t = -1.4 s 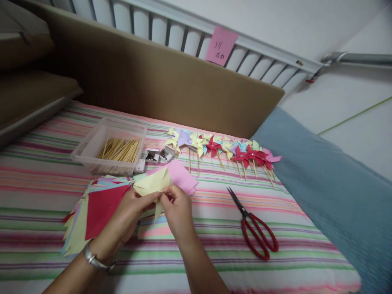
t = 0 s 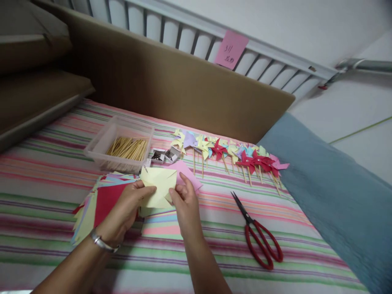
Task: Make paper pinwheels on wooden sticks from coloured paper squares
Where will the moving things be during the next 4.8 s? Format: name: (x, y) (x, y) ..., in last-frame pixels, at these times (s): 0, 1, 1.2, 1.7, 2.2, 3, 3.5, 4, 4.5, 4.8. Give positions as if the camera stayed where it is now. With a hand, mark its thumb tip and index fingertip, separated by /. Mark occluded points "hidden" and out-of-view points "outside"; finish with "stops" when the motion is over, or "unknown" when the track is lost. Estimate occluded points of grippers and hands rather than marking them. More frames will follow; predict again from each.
pale yellow paper pinwheel: (158, 189) (158, 188) (159, 189) (161, 190) (163, 197) (168, 198) (168, 193) (151, 185) (150, 187) (156, 193)
left hand: (160, 188)/(159, 186) (162, 194)/(161, 193) (163, 194)/(161, 192) (165, 196)/(163, 195) (163, 204)/(164, 201) (167, 204)/(164, 195) (169, 193)/(168, 192) (152, 184)/(152, 182) (153, 188)/(151, 188) (162, 193)/(161, 192)
right hand: (171, 189)/(177, 174) (161, 198)/(163, 200) (162, 198)/(163, 201) (165, 198)/(164, 201) (173, 195)/(180, 175) (168, 205)/(169, 181) (168, 192)/(173, 179) (173, 191)/(171, 179) (160, 198)/(157, 200) (162, 196)/(162, 199)

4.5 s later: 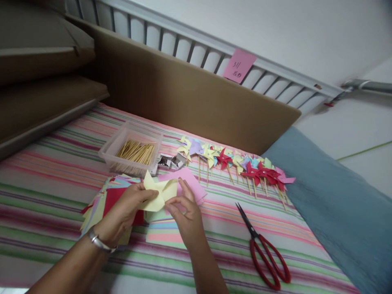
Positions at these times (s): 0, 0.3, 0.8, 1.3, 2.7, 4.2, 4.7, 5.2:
pale yellow paper pinwheel: (159, 192) (164, 198) (164, 200) (167, 204) (171, 199) (162, 198) stops
left hand: (162, 193)/(159, 192) (170, 199)/(168, 197) (170, 201)/(170, 198) (170, 209)/(169, 208) (176, 198)/(172, 201) (168, 198)/(165, 197) (171, 201)/(168, 200) (173, 199)/(169, 199)
right hand: (168, 204)/(165, 205) (170, 202)/(169, 204) (171, 202)/(169, 204) (183, 201)/(185, 186) (175, 198)/(182, 184) (172, 203)/(168, 206) (173, 203)/(170, 205) (176, 202)/(172, 203)

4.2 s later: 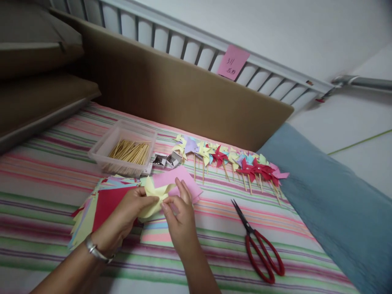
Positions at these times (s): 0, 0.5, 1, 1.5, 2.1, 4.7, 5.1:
pale yellow paper pinwheel: (156, 198) (157, 200) (158, 198) (160, 198) (141, 179) (75, 166) hidden
left hand: (162, 197)/(159, 197) (164, 200)/(162, 200) (166, 198)/(163, 199) (165, 199)/(161, 197) (144, 185)/(142, 180) (79, 170)/(82, 170) unknown
right hand: (166, 202)/(162, 205) (167, 202)/(164, 204) (170, 201)/(166, 202) (164, 204)/(162, 201) (179, 193)/(177, 191) unknown

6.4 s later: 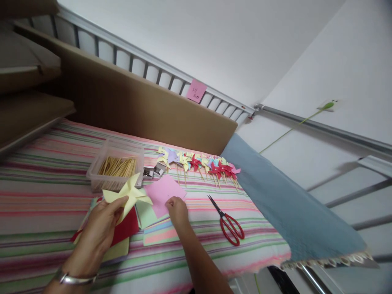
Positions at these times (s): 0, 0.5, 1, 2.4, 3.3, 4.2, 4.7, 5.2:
pale yellow paper pinwheel: (128, 196) (149, 194) (156, 192) (162, 201) (162, 201) (166, 203) stops
left hand: (132, 198)/(127, 195) (153, 202)/(147, 198) (161, 196)/(157, 195) (170, 199)/(166, 197) (168, 201)/(166, 199) (174, 200)/(171, 200) stops
right hand: (169, 204)/(167, 205) (169, 198)/(170, 198) (176, 193)/(176, 196) (169, 203)/(167, 204) (169, 204)/(168, 205) stops

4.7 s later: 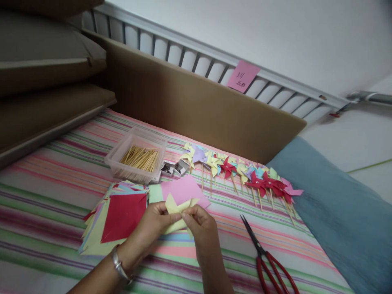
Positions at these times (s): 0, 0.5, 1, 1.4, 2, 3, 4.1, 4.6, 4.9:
wooden stick: hidden hidden hidden hidden hidden hidden (192, 202) (191, 207) (185, 208)
left hand: (186, 214)/(184, 211) (186, 215)/(185, 211) (187, 215)/(184, 213) (186, 213)/(183, 209) (180, 213)/(177, 210) (181, 234)/(179, 240) (181, 219)/(179, 221) (179, 212)/(180, 215) (175, 208)/(178, 209)
right hand: (183, 213)/(184, 217) (182, 212)/(183, 217) (182, 212)/(183, 217) (182, 211)/(182, 214) (189, 212)/(189, 209) (129, 154)/(132, 151) (197, 208)/(188, 206) (196, 213)/(190, 209) (191, 213)/(186, 211)

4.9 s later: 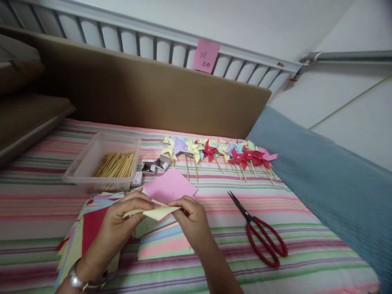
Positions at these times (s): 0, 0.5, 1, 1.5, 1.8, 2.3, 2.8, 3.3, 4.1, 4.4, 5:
pale yellow paper pinwheel: (154, 213) (157, 214) (156, 213) (156, 212) (155, 212) (153, 209) (154, 207) (143, 201) (121, 187) (130, 183) (139, 175)
wooden stick: (165, 205) (166, 205) (165, 205) (167, 207) (169, 209) (171, 211) (171, 211) (164, 206) (153, 203) (156, 201) (159, 197)
small metal pin: hidden hidden hidden hidden hidden hidden hidden hidden (121, 187) (130, 182) (139, 175)
left hand: (150, 209)/(154, 209) (149, 211)/(154, 211) (149, 211)/(154, 212) (149, 211)/(154, 212) (150, 210)/(154, 212) (153, 208)/(151, 212) (152, 206)/(149, 210) (146, 201)/(140, 200) (119, 187)/(118, 179) (101, 182)/(103, 176) (116, 188)/(115, 196)
right hand: (172, 208)/(166, 207) (174, 208)/(167, 206) (171, 208)/(166, 208) (171, 208)/(165, 208) (171, 209)/(166, 211) (171, 211)/(165, 213) (170, 211)/(164, 213) (171, 211)/(167, 208) (168, 215)/(167, 221) (171, 214)/(171, 220) (172, 212)/(173, 217)

